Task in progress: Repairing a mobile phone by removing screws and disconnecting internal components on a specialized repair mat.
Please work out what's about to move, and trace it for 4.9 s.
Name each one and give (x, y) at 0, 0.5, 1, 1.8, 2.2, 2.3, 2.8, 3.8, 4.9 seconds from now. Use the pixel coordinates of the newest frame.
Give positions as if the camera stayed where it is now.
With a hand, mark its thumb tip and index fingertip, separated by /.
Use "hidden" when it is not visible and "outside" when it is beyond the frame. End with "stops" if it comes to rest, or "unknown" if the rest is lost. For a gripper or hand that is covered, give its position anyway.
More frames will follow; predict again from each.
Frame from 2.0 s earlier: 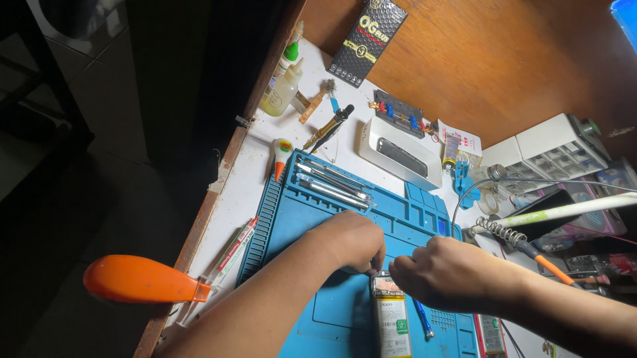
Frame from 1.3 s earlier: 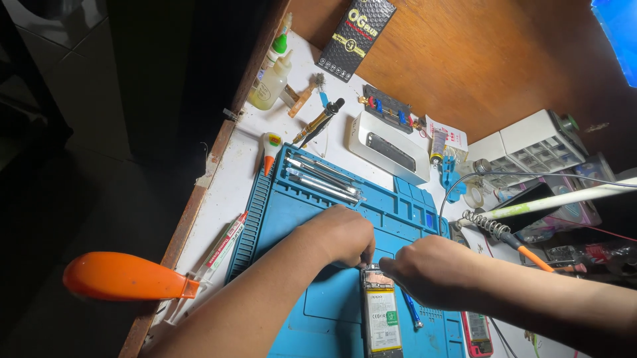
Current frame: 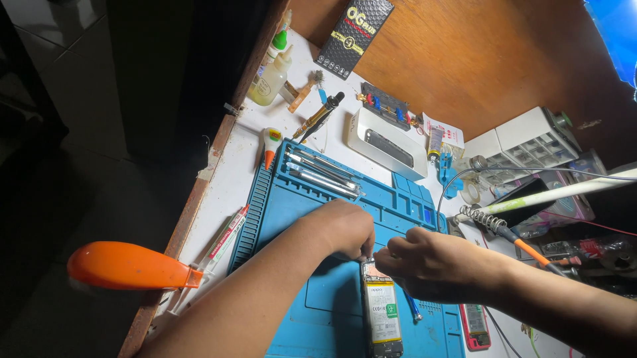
blue precision screwdriver: (409, 299) (409, 299) (431, 279) (416, 268) (414, 265) (413, 265) (406, 265) hidden (442, 272)
green-yellow precision screwdriver: hidden (427, 252) (422, 283) stops
right hand: (393, 266)/(395, 265) (425, 259)/(425, 248) (424, 294)/(422, 285) (410, 260)/(404, 263) (410, 256)/(404, 260) (410, 255)/(405, 260) (402, 255)/(401, 263) (399, 266)/(399, 265) (428, 278)/(429, 262)

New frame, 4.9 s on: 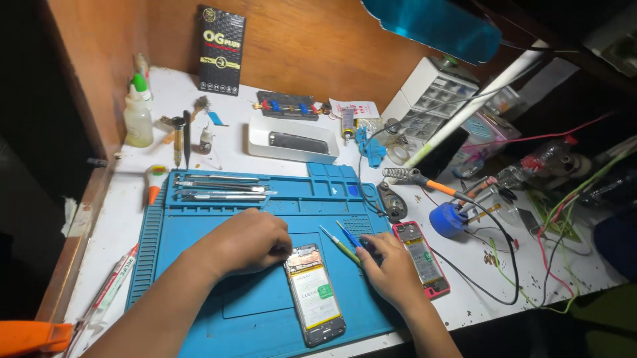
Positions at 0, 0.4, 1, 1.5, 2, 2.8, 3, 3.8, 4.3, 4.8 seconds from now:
blue precision screwdriver: (355, 242) (357, 249) (543, 231) (495, 231) (487, 219) hidden hidden hidden hidden hidden
left hand: (279, 255)/(279, 260) (285, 261)/(277, 261) (280, 259)/(276, 259) (278, 257)/(274, 259) (278, 257)/(274, 258) (283, 257)/(269, 259) (275, 253)/(266, 258) (302, 265)/(286, 273) (284, 267)/(274, 266) (277, 259)/(266, 263)
right hand: (359, 251)/(361, 237) (365, 262)/(366, 259) (551, 240)/(547, 237) (502, 224)/(498, 230) (473, 220)/(480, 229) (478, 246)/(468, 244) (477, 247)/(468, 245) (474, 243)/(468, 242) (471, 245)/(466, 245) (474, 249)/(482, 235)

